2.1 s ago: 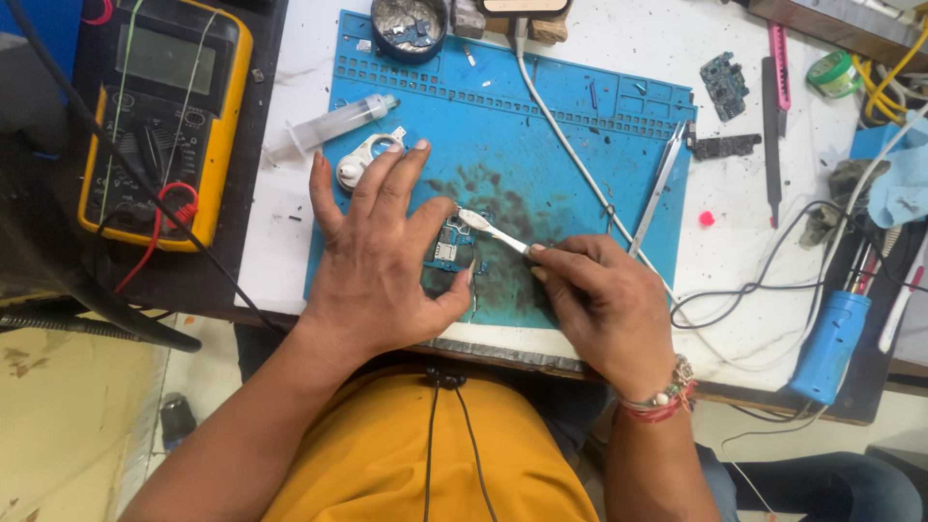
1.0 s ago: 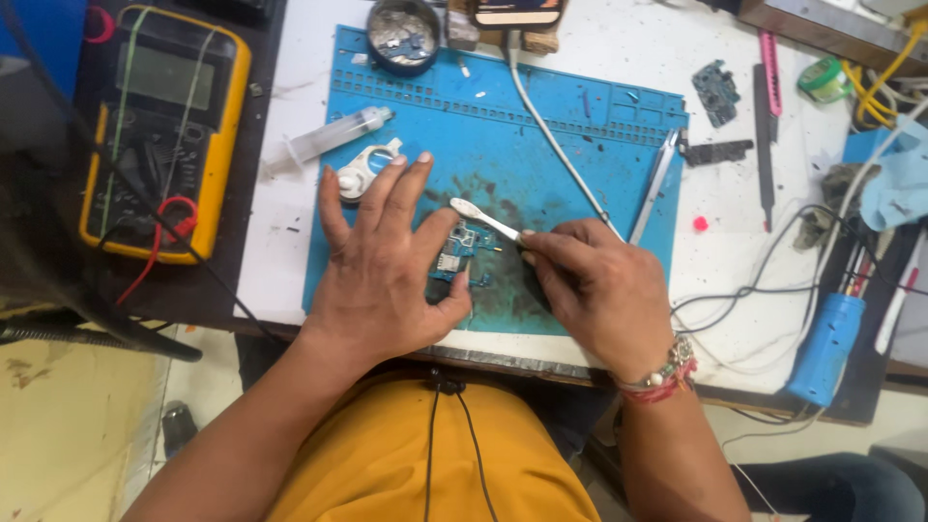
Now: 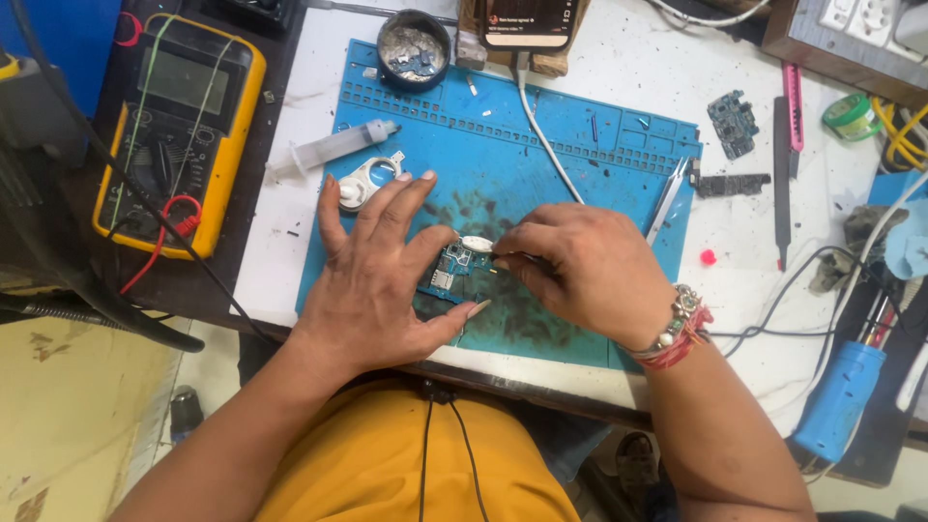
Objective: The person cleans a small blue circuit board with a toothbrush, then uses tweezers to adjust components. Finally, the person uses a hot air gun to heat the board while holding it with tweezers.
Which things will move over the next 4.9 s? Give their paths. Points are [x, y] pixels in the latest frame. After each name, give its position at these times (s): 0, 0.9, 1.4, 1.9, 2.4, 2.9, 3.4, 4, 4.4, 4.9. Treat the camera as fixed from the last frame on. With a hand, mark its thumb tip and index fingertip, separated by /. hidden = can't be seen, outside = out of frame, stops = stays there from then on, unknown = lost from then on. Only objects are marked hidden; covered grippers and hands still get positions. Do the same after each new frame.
white toothbrush: [483, 245] [478, 246] [480, 245] [481, 238] [489, 254] [540, 264] [540, 264] [487, 249] [503, 223] [496, 230]
left hand: [473, 313]/[445, 243] [474, 311]/[446, 243] [476, 305]/[445, 241] [476, 307]/[445, 242] [475, 307]/[444, 242] [474, 309]/[446, 245] [481, 313]/[449, 227] [479, 307]/[453, 225] stops
right hand: [514, 268]/[504, 258] [512, 269]/[487, 251] [518, 267]/[494, 246] [521, 263]/[495, 244] [532, 269]/[498, 253] [574, 218]/[546, 193] [520, 268]/[536, 241] [513, 263]/[495, 249] [520, 233]/[514, 224] [519, 237]/[515, 231]

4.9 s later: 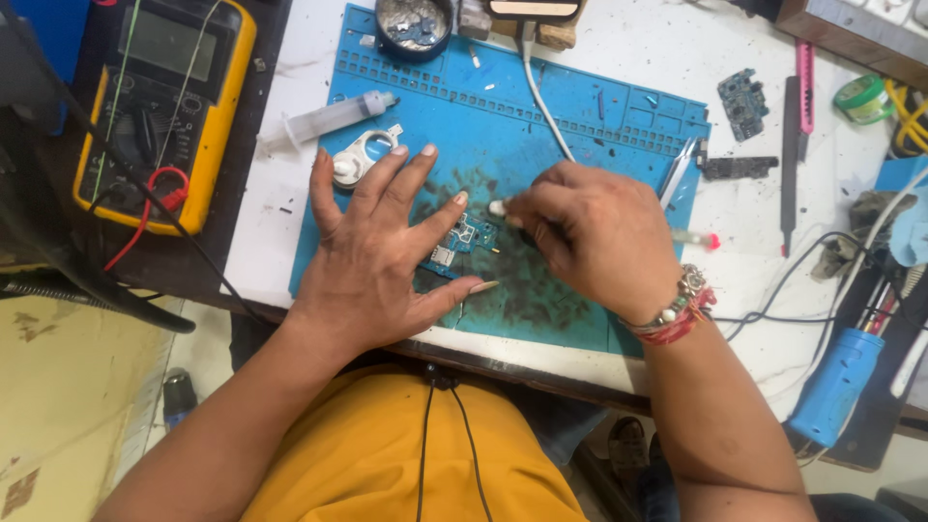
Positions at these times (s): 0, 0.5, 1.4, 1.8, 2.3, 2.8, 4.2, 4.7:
white toothbrush: [499, 209] [498, 204] [485, 226] [497, 232] [492, 231] [496, 231] [468, 227] [471, 231]
left hand: [480, 290]/[457, 206] [481, 293]/[456, 205] [482, 292]/[459, 207] [480, 292]/[458, 208] [481, 292]/[458, 209] [479, 293]/[456, 209] [474, 292]/[442, 218] [477, 293]/[437, 216]
right hand: [522, 217]/[518, 211] [516, 218]/[514, 206] [508, 244]/[498, 234] [517, 247]/[514, 235] [513, 247]/[510, 236] [513, 248]/[508, 234] [492, 254]/[486, 237] [492, 254]/[488, 237]

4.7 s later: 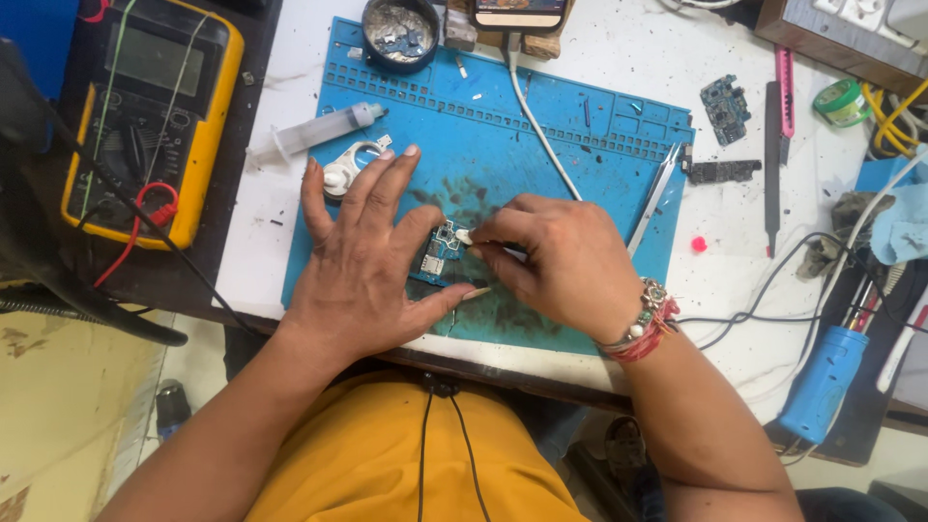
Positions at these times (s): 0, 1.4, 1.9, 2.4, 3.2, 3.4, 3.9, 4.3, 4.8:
white folding magnifier loupe: [354, 165] [354, 165] [354, 165] [354, 165] [354, 165] [354, 165] [354, 165] [349, 163] [337, 157]

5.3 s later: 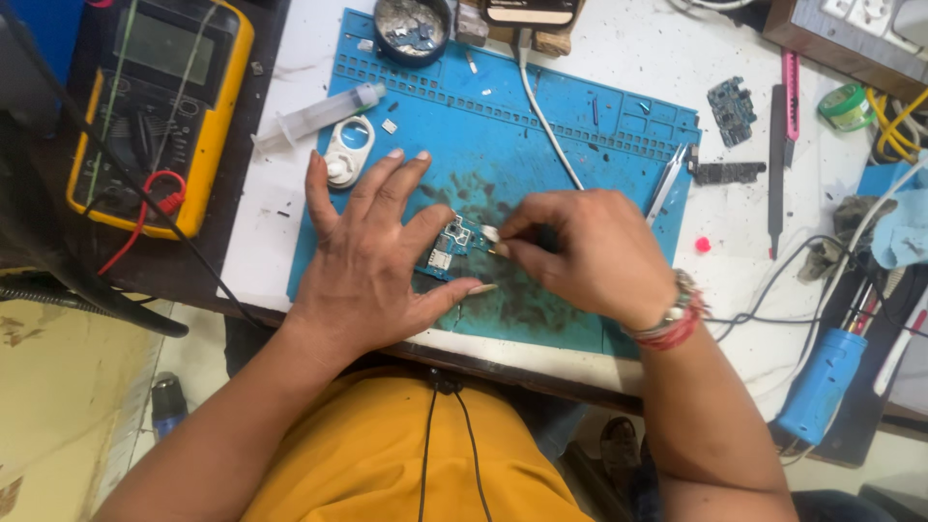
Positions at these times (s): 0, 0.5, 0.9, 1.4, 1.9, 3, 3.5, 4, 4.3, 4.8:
white toothbrush: [492, 233] [472, 228] [506, 224] [473, 233] [481, 228] [499, 212] [460, 249] [481, 232] [486, 229] [482, 243]
right hand: [512, 250]/[510, 238] [495, 251]/[487, 234] [518, 240]/[519, 222] [494, 252]/[493, 236] [520, 236]/[493, 226] [552, 209]/[511, 204] [517, 252]/[480, 247] [529, 225]/[494, 225] stops

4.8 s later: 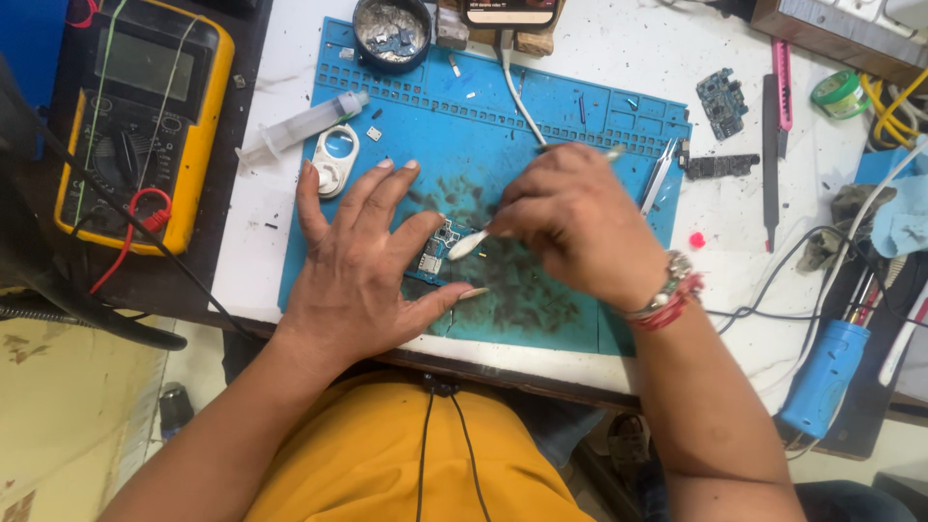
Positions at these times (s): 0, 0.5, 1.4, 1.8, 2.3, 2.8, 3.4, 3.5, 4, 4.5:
white toothbrush: [471, 244] [461, 246] [471, 227] [450, 251] [517, 174] [480, 228] [479, 232] [487, 236] [476, 232] [477, 236]
right hand: [522, 225]/[489, 229] [514, 233]/[487, 236] [521, 216]/[496, 224] [506, 241]/[476, 236] [549, 183]/[539, 167] [527, 244]/[501, 233] [524, 249]/[502, 239] [532, 254]/[509, 238] [526, 255]/[502, 241] [522, 252]/[497, 242]

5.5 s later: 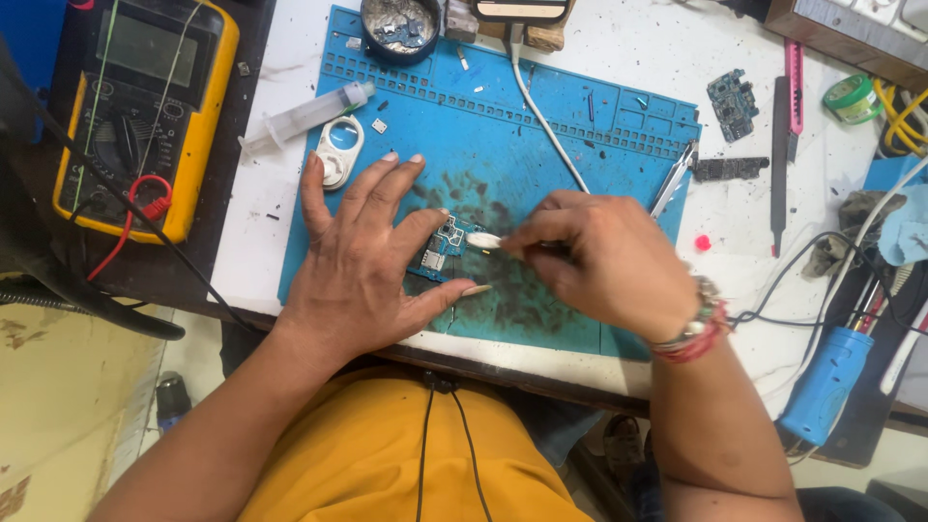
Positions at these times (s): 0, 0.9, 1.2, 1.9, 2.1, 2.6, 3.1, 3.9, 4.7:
white toothbrush: [487, 241] [488, 224] [492, 226] [492, 223] [476, 244] [488, 235] [505, 193] [486, 223] [504, 225]
right hand: [530, 258]/[508, 248] [522, 239]/[509, 225] [525, 240]/[512, 229] [533, 236]/[517, 229] [519, 255]/[504, 246] [517, 239]/[512, 235] [534, 199]/[528, 195] [511, 245]/[501, 228] [525, 244]/[512, 225]

